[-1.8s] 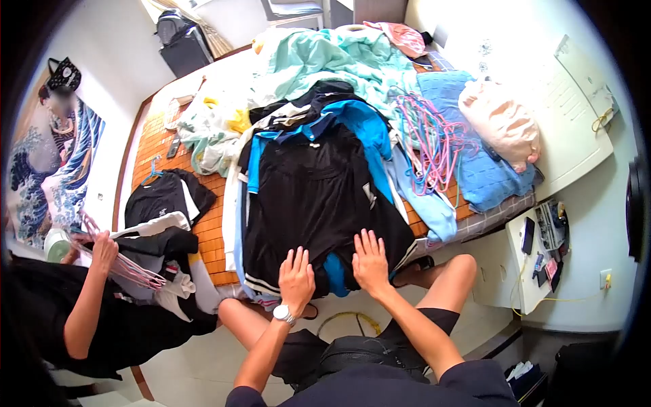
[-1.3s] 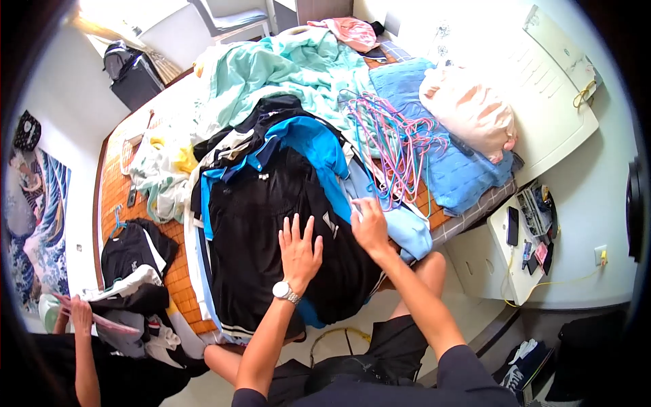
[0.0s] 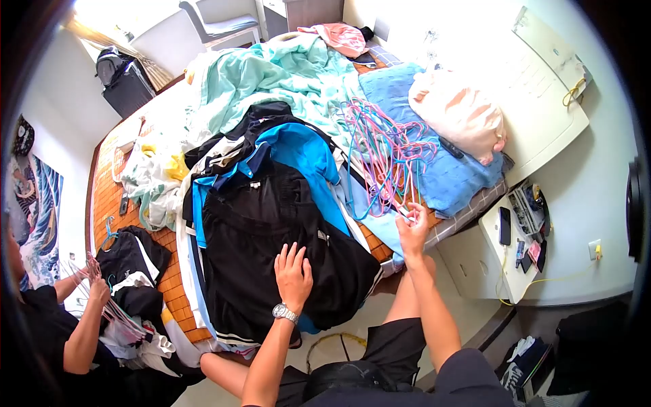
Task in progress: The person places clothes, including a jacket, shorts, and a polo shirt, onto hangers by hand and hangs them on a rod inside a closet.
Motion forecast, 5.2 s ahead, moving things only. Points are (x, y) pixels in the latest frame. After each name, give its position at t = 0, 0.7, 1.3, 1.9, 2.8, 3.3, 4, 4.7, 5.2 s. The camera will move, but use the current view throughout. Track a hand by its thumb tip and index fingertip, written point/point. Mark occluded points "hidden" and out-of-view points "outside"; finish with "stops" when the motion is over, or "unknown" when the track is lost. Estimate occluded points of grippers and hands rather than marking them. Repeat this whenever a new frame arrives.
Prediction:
black shorts: (275, 244) (275, 244) (275, 244) (275, 244) (276, 260) (284, 260) (267, 271) stops
pink plastic hanger: (387, 181) (383, 181) (405, 150) (309, 207) (280, 235) (293, 215) (275, 221) (286, 224) (272, 227)
left hand: (307, 259)/(304, 249) (366, 165)/(370, 172) (406, 142)/(408, 151) (272, 227)/(296, 229) (239, 297)/(234, 291) (227, 235)/(208, 238) (197, 245)/(203, 245) stops
right hand: (396, 216)/(408, 203) (390, 227)/(404, 215) (399, 208)/(410, 201) (356, 242)/(366, 218) (325, 273)/(330, 255) (344, 247)/(345, 229) (331, 246)/(331, 230) (339, 244)/(343, 230) (334, 244)/(337, 228)

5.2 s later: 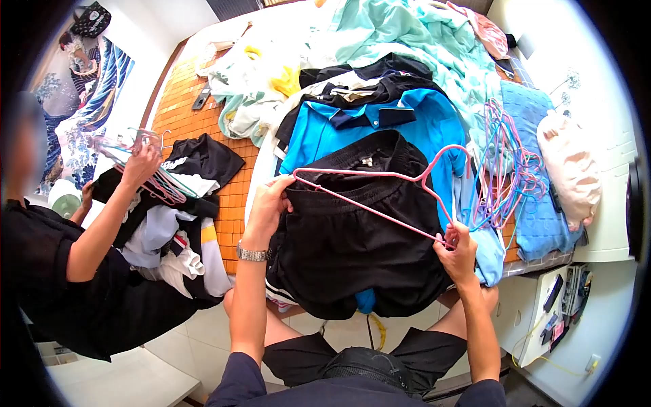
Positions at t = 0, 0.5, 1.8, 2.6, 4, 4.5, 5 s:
black shorts: (356, 232) (358, 230) (357, 233) (362, 236) (371, 241) (371, 243) (371, 263)
pink plastic hanger: (392, 193) (385, 189) (361, 190) (332, 205) (328, 181) (322, 176) (329, 188)
left hand: (290, 176)/(296, 182) (304, 185)/(306, 182) (284, 187)/(261, 159) (300, 198)/(288, 200) (292, 181)/(275, 201) (278, 167)/(270, 194) (292, 168)/(275, 204)
right hand: (437, 237)/(451, 225) (428, 235)/(441, 224) (420, 232)/(428, 221) (381, 161)/(395, 156) (415, 154)/(410, 167) (423, 165)/(408, 166) (420, 200)/(423, 196)

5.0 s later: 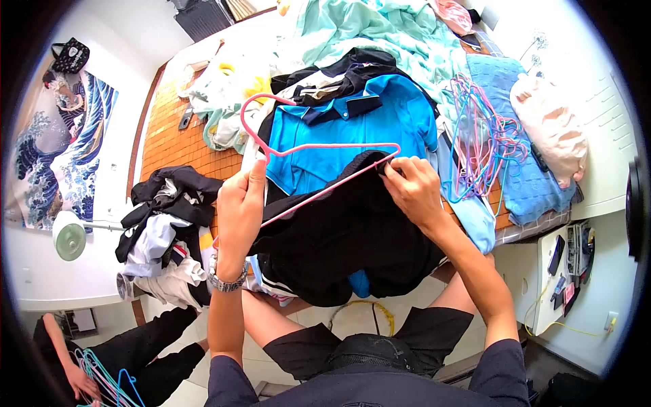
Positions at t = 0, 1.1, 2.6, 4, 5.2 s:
black shorts: (341, 234) (384, 266) (252, 242) hidden hidden
pink plastic hanger: (295, 173) (330, 206) (265, 193) hidden hidden
left hand: (259, 160)/(251, 194) (290, 215)/(307, 238) (303, 276)/(330, 275) (580, 74)/(556, 58) unknown
right hand: (389, 175)/(390, 170) (351, 306)/(353, 283) (344, 297)/(337, 289) unknown

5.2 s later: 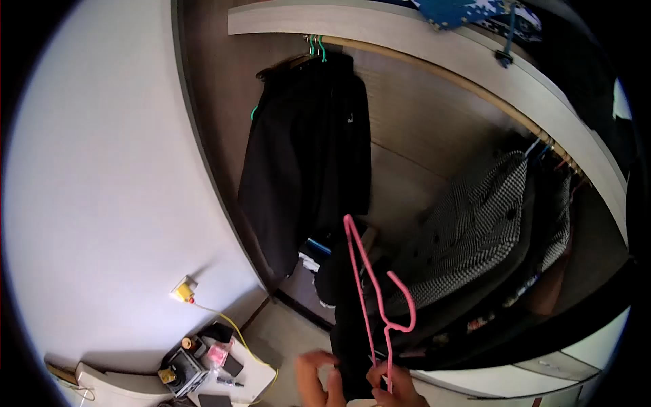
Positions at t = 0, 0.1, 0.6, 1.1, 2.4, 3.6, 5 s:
black shorts: (346, 315) (351, 288) (318, 247) (314, 213) (316, 135) hidden hidden
pink plastic hanger: (376, 310) (385, 282) (334, 198) (346, 174) (318, 90) hidden hidden
left hand: (340, 368)/(334, 355) (358, 370)/(356, 358) (333, 299)/(325, 297) (303, 260)/(302, 257) (281, 109)/(274, 122) outside unknown
right hand: (374, 380)/(375, 381) (360, 365)/(364, 358) (319, 268)/(338, 249) (355, 150)/(353, 150) (332, 96)/(331, 96) (234, 391)/(249, 400) unknown

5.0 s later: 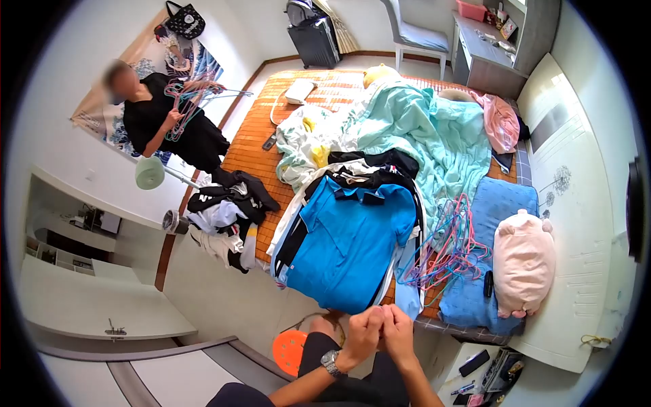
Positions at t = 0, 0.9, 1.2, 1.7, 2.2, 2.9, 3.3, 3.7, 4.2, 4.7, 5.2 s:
left hand: (377, 308)/(377, 325) (333, 252)/(338, 240) (333, 251)/(339, 238) (327, 265)/(327, 250) (324, 273)/(322, 258) (324, 284)/(319, 267) (327, 265)/(326, 255) (327, 265)/(328, 254) (329, 262)/(329, 252) (339, 255)/(339, 240) (337, 256)/(338, 242)
right hand: (386, 305)/(382, 319) (341, 262)/(348, 250) (342, 261)/(348, 248) (334, 269)/(342, 258) (330, 280)/(339, 268) (329, 287)/(337, 275) (293, 318)/(286, 312) (269, 330)/(266, 322) (314, 279)/(310, 273) (346, 263)/(355, 252) (345, 264)/(353, 253)

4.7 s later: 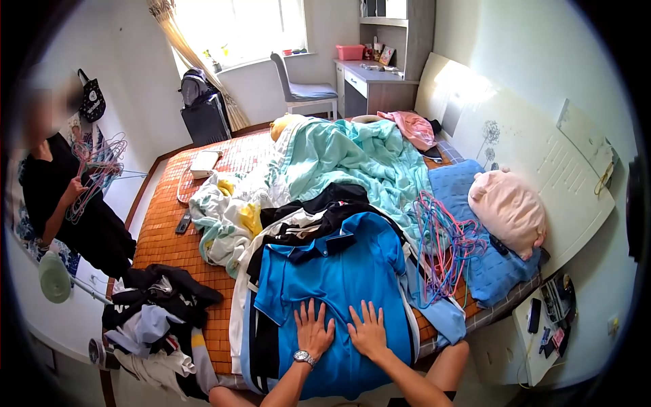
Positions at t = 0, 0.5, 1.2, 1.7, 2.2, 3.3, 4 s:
purple wire hanger: hidden hidden (447, 268) (447, 267) (452, 261) (352, 275) (352, 275)
left hand: (333, 321)/(322, 304) (332, 323)/(322, 306) (382, 309)/(383, 305) (431, 289)/(430, 288) (402, 291)/(403, 291) (322, 319)/(312, 302) (326, 327)/(315, 312)
right hand: (348, 326)/(351, 307) (348, 327)/(352, 308) (394, 309)/(398, 297) (444, 282)/(450, 277) (437, 292)/(435, 290) (370, 318)/(371, 317) (367, 319)/(370, 314)

